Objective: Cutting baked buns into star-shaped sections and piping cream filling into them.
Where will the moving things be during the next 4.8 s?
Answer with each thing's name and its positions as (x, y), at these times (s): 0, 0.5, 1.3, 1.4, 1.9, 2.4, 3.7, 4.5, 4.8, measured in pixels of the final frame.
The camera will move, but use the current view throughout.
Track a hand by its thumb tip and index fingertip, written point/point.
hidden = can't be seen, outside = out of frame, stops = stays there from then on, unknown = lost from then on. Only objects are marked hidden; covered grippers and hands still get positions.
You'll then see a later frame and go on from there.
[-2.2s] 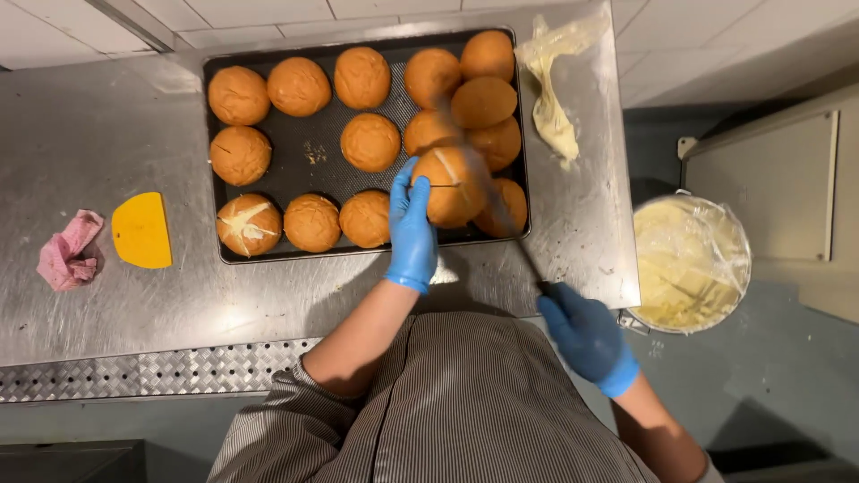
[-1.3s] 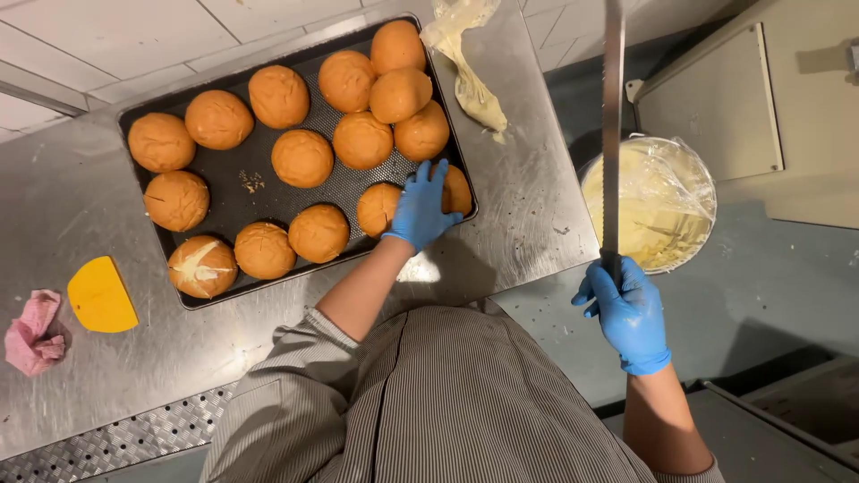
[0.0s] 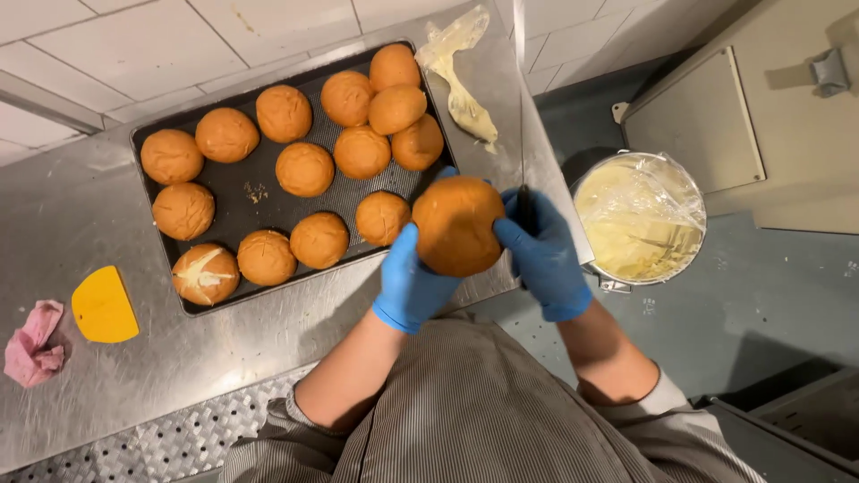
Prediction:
long serrated bread knife: (521, 127) (443, 203) (438, 233) (450, 248) (430, 226) (450, 210) (441, 258) (446, 232) (457, 220)
round golden bun: (459, 225) (436, 222) (416, 217) (422, 228) (438, 242) (429, 221) (426, 244) (415, 206) (433, 211)
left hand: (410, 220)/(449, 185) (379, 226)/(431, 188) (367, 228)/(412, 185) (369, 231)/(414, 183) (375, 242)/(430, 209) (364, 211)/(423, 175) (346, 220)/(421, 191) (368, 208)/(401, 171) (376, 202)/(417, 162)
right hand: (505, 220)/(510, 203) (510, 315)/(513, 300) (502, 331)/(509, 320) (502, 335)/(509, 324) (512, 333)/(507, 323) (517, 319)/(522, 308) (519, 326)/(522, 308) (508, 331)/(514, 317) (509, 322)/(517, 312)

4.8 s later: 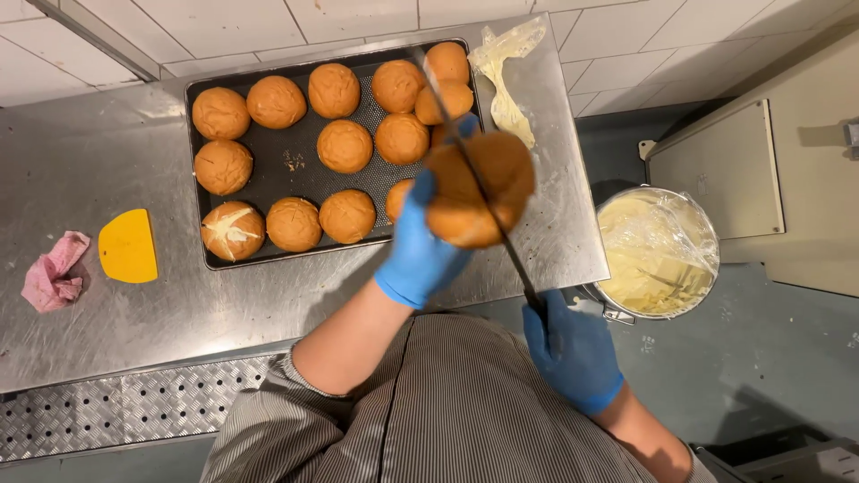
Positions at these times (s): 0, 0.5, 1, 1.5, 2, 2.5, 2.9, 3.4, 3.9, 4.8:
long serrated bread knife: (491, 208) (481, 215) (582, 169) (564, 176) (583, 206) (512, 172) (470, 161) (491, 196) (482, 205) (455, 175)
round golden bun: (444, 102) (444, 102) (444, 102) (444, 102) (443, 97) (301, 144) (296, 156) (296, 156) (324, 169) (437, 200)
left hand: (428, 171)/(470, 142) (414, 162)/(459, 131) (464, 174)/(457, 154) (454, 188)/(442, 174) (444, 124)/(443, 73) (317, 184)/(305, 132) (242, 180)/(210, 130) (261, 189)/(222, 140) (323, 198)/(302, 132) (378, 204)/(434, 181)
right hand: (528, 313)/(537, 305) (520, 306)/(529, 298) (584, 262)/(583, 258) (563, 261)/(562, 264) (538, 302)/(541, 307) (474, 273)/(472, 273) (444, 270)/(443, 274) (450, 304)/(451, 309) (433, 288)/(438, 290) (498, 289)/(498, 277)

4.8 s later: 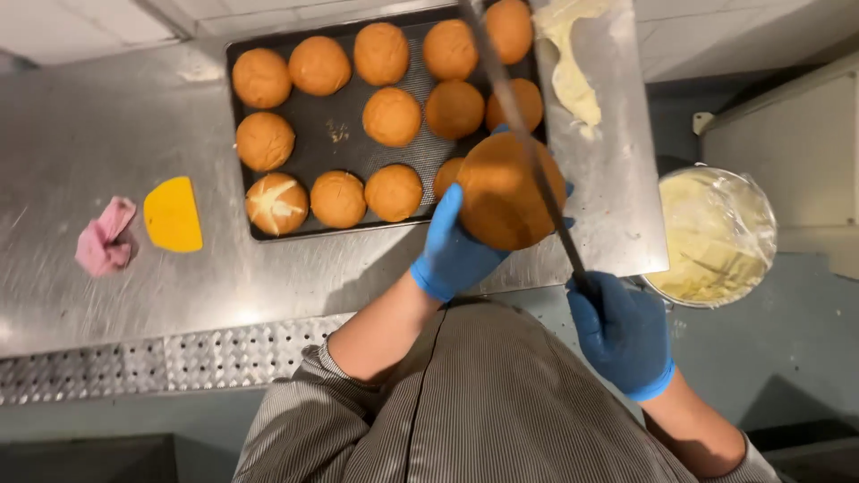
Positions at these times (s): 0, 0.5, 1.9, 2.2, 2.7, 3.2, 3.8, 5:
long serrated bread knife: (534, 164) (516, 188) (533, 197) (536, 235) (538, 243) (599, 210) (557, 220) (452, 190)
round golden bun: (510, 190) (523, 196) (537, 213) (515, 197) (531, 222) (508, 196) (535, 197) (376, 140)
left hand: (451, 194)/(509, 169) (472, 203)/(519, 170) (483, 209)/(539, 169) (471, 199)/(523, 166) (469, 216)/(522, 179) (434, 179)/(517, 145) (488, 189)/(531, 166) (345, 136)/(338, 122)
right hand: (576, 292)/(576, 279) (573, 301)/(581, 293) (600, 328)/(611, 318) (598, 344)/(610, 337) (593, 341)/(602, 332) (638, 349)/(632, 331) (604, 341)/(606, 323) (503, 258)/(502, 261)

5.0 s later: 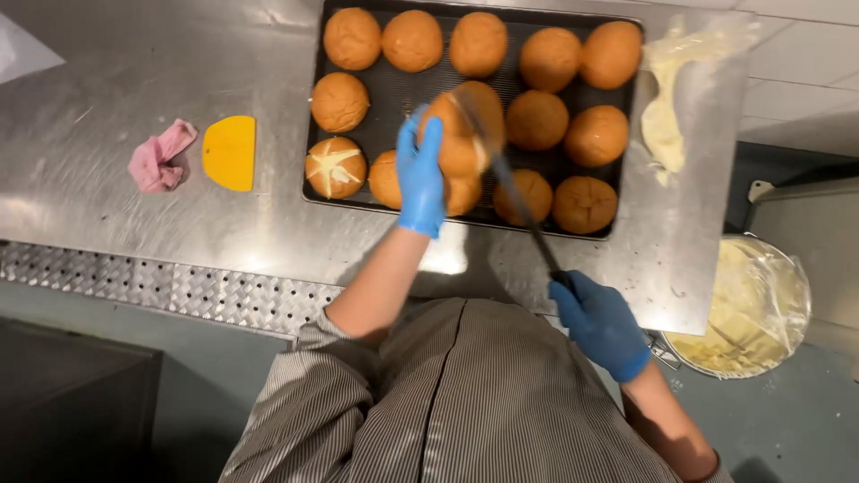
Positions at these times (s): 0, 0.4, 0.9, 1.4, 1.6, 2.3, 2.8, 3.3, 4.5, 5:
long serrated bread knife: (518, 204) (621, 171) (724, 200) (637, 277) (544, 292) (528, 285) stops
yellow plastic dough scraper: (230, 153) (230, 153) (230, 153) (230, 153) (218, 151) (309, 136) (479, 146) (464, 125) (568, 167) (565, 134)
round golden bun: (456, 134) (389, 108) (384, 113) stops
round golden bun: (476, 113) (476, 113) (476, 113) (476, 113) (476, 113) (476, 113) (476, 113) (473, 96) stops
left hand: (433, 124)/(427, 107) (407, 99)/(394, 68) (486, 142)/(485, 74) (429, 91)/(410, 60) (278, 124)/(250, 119) (293, 164)/(289, 165) (438, 33)/(430, 12) outside/(477, 19) (496, 4)/(496, 14) outside
right hand: (557, 288)/(553, 289) (610, 262)/(601, 274) (665, 278)/(662, 272) (650, 324)/(659, 329) (587, 333)/(600, 330) (438, 205)/(440, 192) (490, 165)/(493, 164) (467, 139)/(473, 141) (570, 180)/(570, 179) (577, 140)/(577, 139)

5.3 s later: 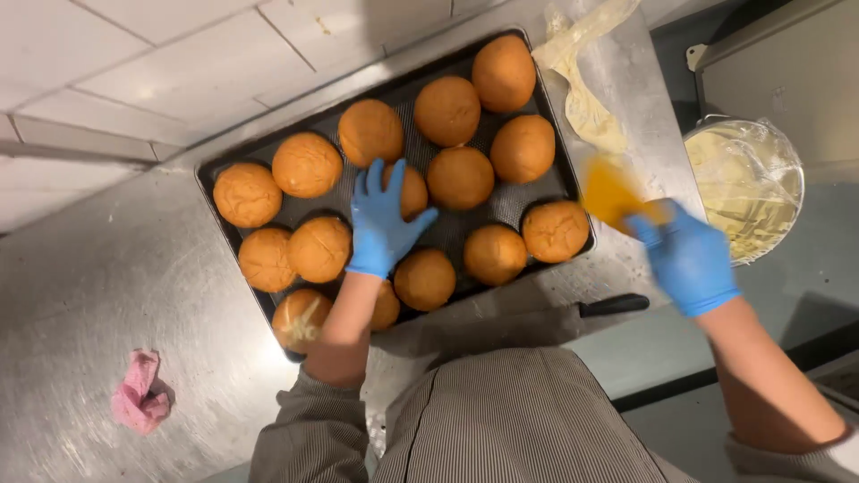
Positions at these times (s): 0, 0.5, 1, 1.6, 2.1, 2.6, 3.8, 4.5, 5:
long serrated bread knife: (544, 315) (544, 315) (544, 315) (573, 319) (562, 298) (590, 333) (589, 348) (590, 306) (594, 342)
yellow plastic dough scraper: (615, 196) (641, 242) stops
round golden bun: (399, 192) (471, 267) (554, 328) (465, 398) (585, 365) (601, 368) (588, 362) (599, 332) (567, 343)
left hand: (424, 195)/(398, 156) (509, 317)/(469, 252) (541, 389)/(560, 321) outside/(467, 401) (568, 480)/(610, 360) outside/(650, 378) (543, 443)/(607, 366) (555, 392)/(612, 345) (547, 423)/(613, 363)
right hand: (637, 220)/(643, 216) (664, 259)/(686, 263) (643, 330)/(625, 294) (649, 369)/(635, 343) (704, 474)/(702, 452) outside/(710, 465) outside/(717, 464) (707, 472)/(714, 459) (695, 471)/(703, 456)

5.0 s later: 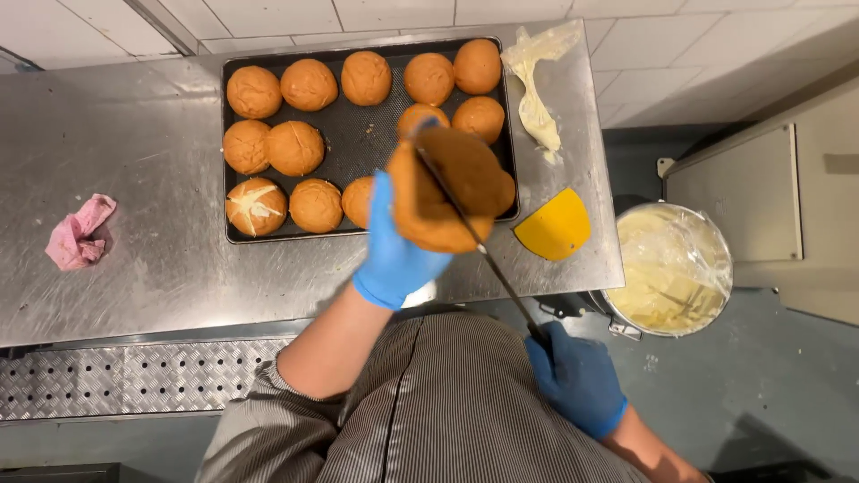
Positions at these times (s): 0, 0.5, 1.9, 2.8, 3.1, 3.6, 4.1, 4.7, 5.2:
long serrated bread knife: (485, 251) (475, 213) (364, 179) (377, 192) (375, 192) (396, 170) (517, 161) (557, 108) (444, 76)
round golden bun: (447, 190) (478, 216) (339, 137) (337, 134) (329, 122) (364, 116) (347, 131) stops
round golden bun: (421, 125) (421, 125) (421, 125) (421, 125) (421, 125) (421, 125) (423, 122) (454, 175) (346, 134)
left hand: (398, 176)/(460, 156) (425, 204)/(462, 198) (296, 137)/(347, 120) (285, 118)/(336, 93) (285, 103)/(333, 76) (329, 111)/(340, 93) (408, 139)/(404, 93) (435, 204)/(455, 119) (269, 118)/(352, 86)
right hand: (529, 338)/(539, 330) (520, 320)/(531, 316) (402, 281)/(411, 276) (401, 284)/(413, 279) (402, 275)/(411, 273) (424, 250)/(423, 265) (504, 255)/(494, 265) (512, 196)/(509, 195) (430, 202)/(425, 197)

